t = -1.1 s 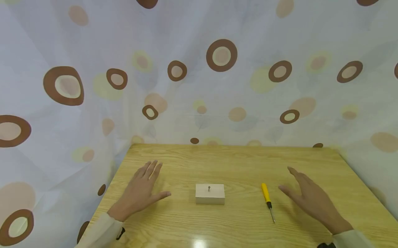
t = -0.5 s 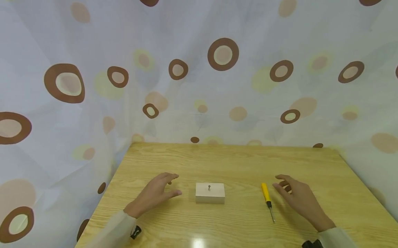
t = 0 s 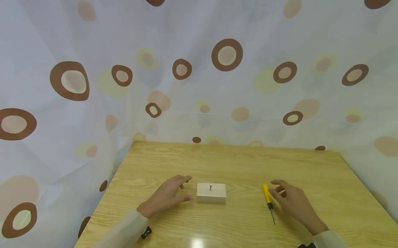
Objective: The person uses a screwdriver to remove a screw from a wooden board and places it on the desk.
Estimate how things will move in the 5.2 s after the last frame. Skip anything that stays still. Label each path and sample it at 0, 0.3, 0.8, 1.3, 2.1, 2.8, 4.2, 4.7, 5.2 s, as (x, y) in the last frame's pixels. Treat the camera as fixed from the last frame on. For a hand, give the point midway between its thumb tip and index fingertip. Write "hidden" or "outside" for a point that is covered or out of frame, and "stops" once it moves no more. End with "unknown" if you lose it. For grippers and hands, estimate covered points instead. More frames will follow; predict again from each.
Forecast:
yellow-handled screwdriver: (269, 201) (269, 201) (269, 201) (269, 201) (269, 201) (270, 201) (254, 189) (245, 183) (232, 177)
left hand: (197, 185) (201, 186) (205, 188) stops
right hand: (271, 184) (268, 183) (266, 184) (264, 181) (263, 184) (263, 182) (249, 169) (242, 163) (233, 158)

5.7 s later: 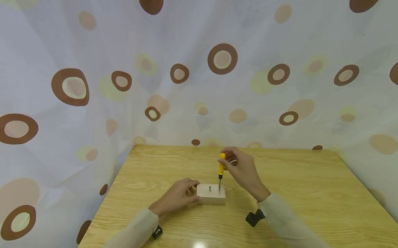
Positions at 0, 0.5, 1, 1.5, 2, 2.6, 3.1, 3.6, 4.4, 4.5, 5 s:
yellow-handled screwdriver: (221, 173) (214, 171) (211, 175) stops
right hand: (223, 156) (218, 156) (213, 160) (213, 162) (213, 162) (213, 165) stops

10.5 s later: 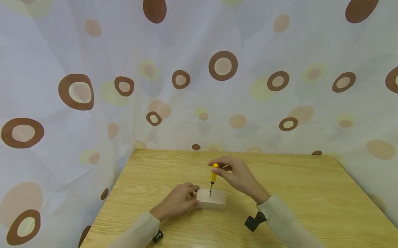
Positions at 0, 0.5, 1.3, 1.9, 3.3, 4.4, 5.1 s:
yellow-handled screwdriver: (213, 179) (213, 179) (212, 179) (213, 179) (214, 179) (227, 177) (241, 182)
right hand: (214, 167) (215, 165) (213, 165) (214, 165) (214, 166) (229, 159) (241, 164)

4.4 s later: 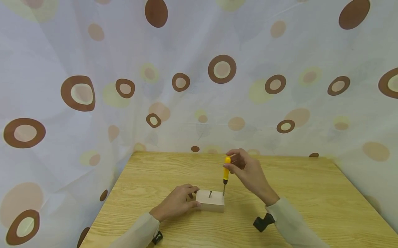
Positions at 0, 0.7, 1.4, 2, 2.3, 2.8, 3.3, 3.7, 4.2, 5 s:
yellow-handled screwdriver: (226, 177) (240, 183) (250, 189) (257, 194) (260, 197) (265, 200) (268, 203) (270, 205) stops
left hand: (205, 194) (205, 194) (205, 194) (205, 194) (205, 194) (205, 194) (205, 193) (205, 193) (205, 189) (217, 190)
right hand: (228, 160) (239, 164) (249, 169) (256, 174) (258, 176) (263, 180) (265, 182) (267, 184) stops

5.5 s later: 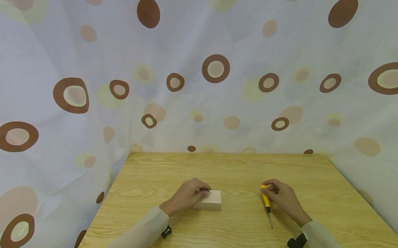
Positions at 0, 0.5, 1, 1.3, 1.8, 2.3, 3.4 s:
small dark metal screw: (206, 194) hidden hidden hidden (188, 191) (176, 195) hidden
left hand: (214, 189) (214, 190) (213, 187) (207, 185) (196, 184) (184, 186) (174, 195)

